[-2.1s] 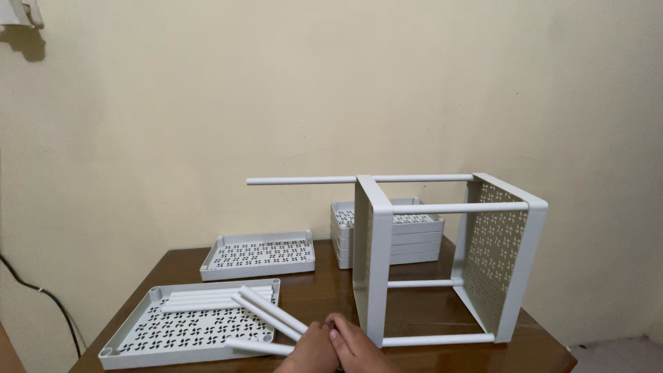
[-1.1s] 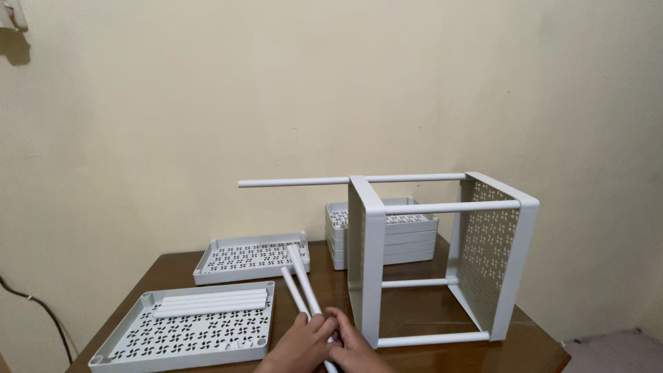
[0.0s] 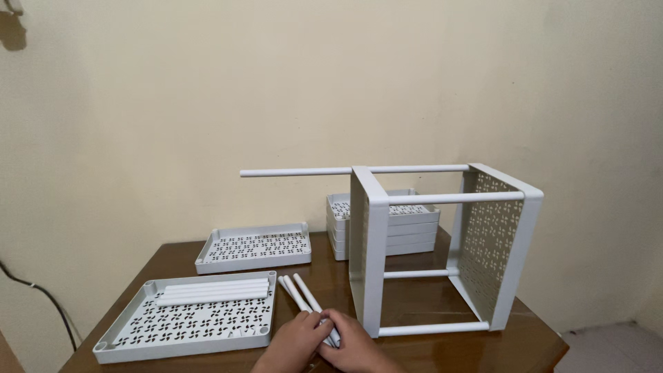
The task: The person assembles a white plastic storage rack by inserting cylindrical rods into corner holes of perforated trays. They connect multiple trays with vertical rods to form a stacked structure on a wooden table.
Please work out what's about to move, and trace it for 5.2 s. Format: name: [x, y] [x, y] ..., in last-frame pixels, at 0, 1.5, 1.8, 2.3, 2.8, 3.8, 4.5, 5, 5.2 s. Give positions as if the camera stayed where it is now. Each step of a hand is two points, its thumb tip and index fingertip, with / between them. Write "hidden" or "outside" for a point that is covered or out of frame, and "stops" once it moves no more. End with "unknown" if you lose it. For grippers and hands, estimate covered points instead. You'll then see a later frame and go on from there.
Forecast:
white plastic rack frame: [431, 249] [431, 249] [431, 249] [431, 249] [431, 249] [431, 249] [460, 244] [463, 248] [472, 267]
bunch of three white rods: [310, 308] [313, 311] [313, 311] [309, 310] [308, 310] [297, 304] [316, 276] stops
single white rod: [296, 172] [296, 172] [296, 172] [296, 172] [296, 172] [296, 172] [291, 168] [278, 194] [286, 200]
left hand: [318, 339]/[328, 323] [326, 364]/[315, 311] [318, 363]/[317, 313] [320, 356]/[315, 313] [319, 358]/[313, 322] [315, 339]/[314, 328] [364, 228]/[362, 206] [363, 180]/[342, 201] [391, 203]/[354, 210]
right hand: [317, 343]/[319, 315] [317, 344]/[318, 311] [318, 344]/[320, 311] [319, 347]/[323, 315] [321, 345]/[320, 320] [374, 211]/[372, 196] [375, 256]/[394, 199] [387, 309]/[405, 239] [420, 310]/[413, 271]

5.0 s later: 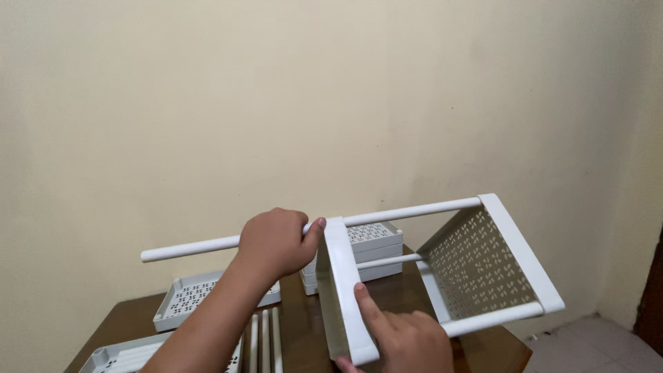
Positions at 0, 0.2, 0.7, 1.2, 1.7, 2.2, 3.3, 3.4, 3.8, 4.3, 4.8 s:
white plastic rack frame: [420, 285] [431, 303] [422, 322] [399, 324] [387, 329] [385, 327] stops
single white rod: [233, 242] [240, 251] [227, 288] [223, 341] outside outside outside outside outside outside [274, 369]
left hand: [315, 225]/[296, 248] [341, 250]/[306, 260] [341, 302]/[304, 287] [328, 345]/[302, 337] outside/[301, 358] [309, 367]/[294, 367] [311, 361]/[295, 368] [311, 362]/outside [309, 363]/[290, 356] [310, 365]/outside [279, 368]/[285, 346]
right hand: [346, 361]/[362, 283] [384, 353]/[375, 312] outside/[366, 358] outside [322, 360]/[324, 325] [304, 337]/[303, 321] stops

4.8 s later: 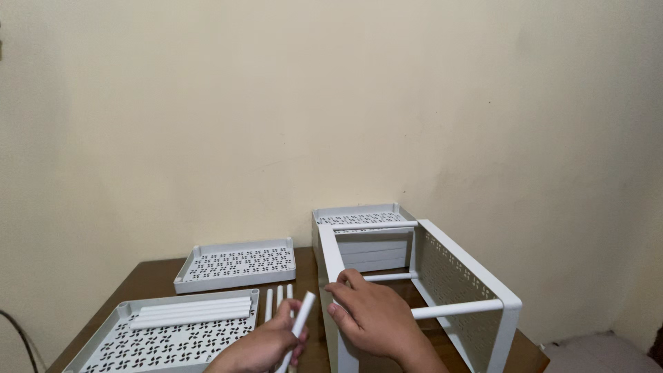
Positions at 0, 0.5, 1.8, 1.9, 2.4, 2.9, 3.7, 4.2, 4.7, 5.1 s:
white plastic rack frame: [407, 305] [406, 304] [404, 302] [404, 302] [404, 302] [404, 302] [399, 304] [399, 301] [396, 310] [393, 303]
bunch of three white rods: [278, 313] [278, 313] [267, 340] [266, 339] [266, 340] [266, 330] stops
single white rod: [293, 337] [291, 325] [290, 329] [290, 328] [293, 328] [291, 325] stops
left hand: [300, 335]/[306, 316] [307, 330]/[296, 294] [285, 359]/[293, 325] [287, 357]/[294, 335] [299, 361]/[290, 330] [303, 353]/[299, 325] [353, 325]/[338, 296] [354, 326]/[339, 302] [350, 336]/[327, 304] [349, 337]/[326, 304]
right hand: [333, 307]/[332, 292] [337, 323]/[341, 294] [338, 322]/[343, 297] [338, 323]/[343, 297] [338, 327]/[344, 299] [339, 329]/[344, 299] [359, 331]/[369, 323] [353, 317]/[374, 330] [352, 343]/[356, 325] [351, 332]/[361, 326]

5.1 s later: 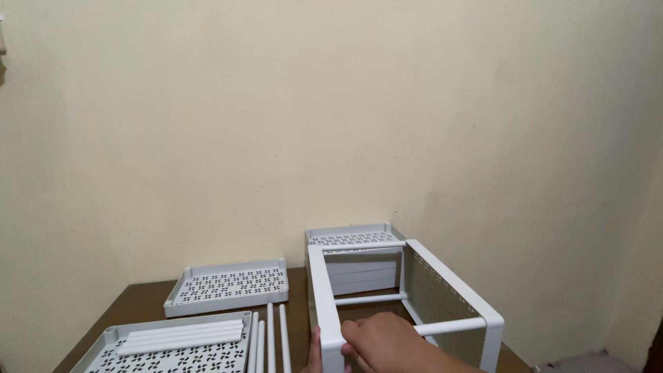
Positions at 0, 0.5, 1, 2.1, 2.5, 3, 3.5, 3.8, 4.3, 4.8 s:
white plastic rack frame: [392, 321] [397, 321] [396, 320] [393, 316] [393, 318] [392, 318] [391, 318] [391, 320] [391, 313] [391, 306]
left hand: [347, 357]/[324, 323] [347, 358]/[322, 324] [346, 359]/[318, 325] [346, 364]/[315, 322] [345, 364]/[314, 321] [346, 364]/[315, 321] [342, 361]/[310, 318] [340, 355]/[309, 317] [341, 346]/[329, 336] outside/[319, 332]
right hand: [350, 351]/[360, 345] [346, 337]/[362, 350] [348, 349]/[361, 342] [345, 347]/[356, 337] [344, 344]/[359, 342] [341, 333]/[362, 346] [344, 344]/[356, 341] outside/[361, 359] outside outside

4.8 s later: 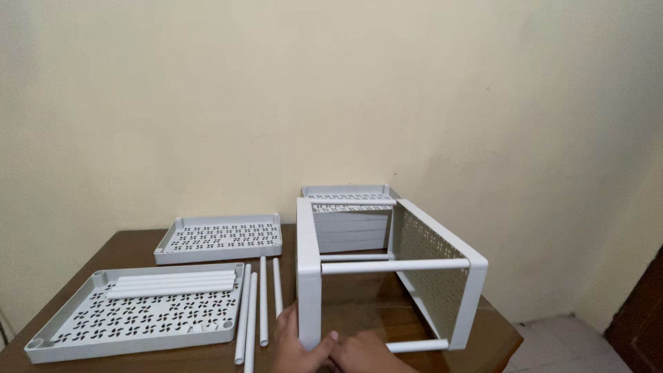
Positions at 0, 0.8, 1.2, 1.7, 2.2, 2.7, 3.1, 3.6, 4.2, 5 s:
white plastic rack frame: [377, 271] [377, 268] [380, 269] [387, 272] [394, 273] [391, 274] [396, 276] [388, 270] [395, 275] [384, 272]
left hand: [332, 334]/[303, 293] [330, 333]/[323, 336] [336, 334]/[333, 328] [332, 332]/[328, 348] [334, 329]/[326, 353] [335, 329]/[325, 349] [336, 330]/[327, 351] [335, 327]/[325, 347] [338, 333]/[324, 357] [336, 331]/[319, 356]
right hand: [331, 363]/[336, 355] [334, 366]/[338, 369] [333, 362]/outside [328, 360]/[326, 366] [338, 368]/[335, 366] [323, 352]/outside [329, 360]/[321, 363] [328, 363]/[328, 364] [339, 368]/[333, 370] [326, 360]/[324, 365]

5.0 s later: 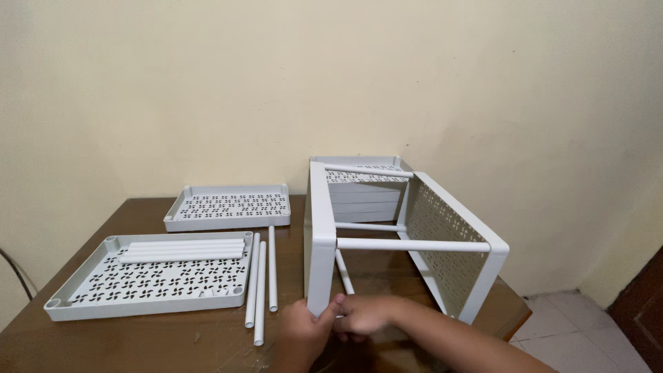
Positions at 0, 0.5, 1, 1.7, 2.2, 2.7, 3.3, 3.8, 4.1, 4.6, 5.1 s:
single white rod: [344, 274] [344, 274] [344, 274] [344, 274] [344, 274] [344, 274] [312, 262] [299, 268] stops
left hand: [342, 297]/[325, 320] [341, 297]/[330, 319] [342, 296]/[329, 320] [344, 299]/[333, 318] [339, 295]/[327, 321] [342, 297]/[329, 313] [342, 302]/[334, 295] [342, 301]/[334, 291] [340, 301]/[334, 296] [346, 309]/[336, 301] [341, 310]/[332, 295]
right hand: [331, 324]/[329, 328] [331, 325]/[327, 329] [334, 329]/[336, 328] [327, 321]/[331, 335] [338, 338]/[330, 340] [336, 314]/[339, 311] [326, 297]/[324, 287] [323, 296]/[316, 283] [324, 298]/[319, 282] [352, 309]/[354, 298] [471, 229]/[483, 215]

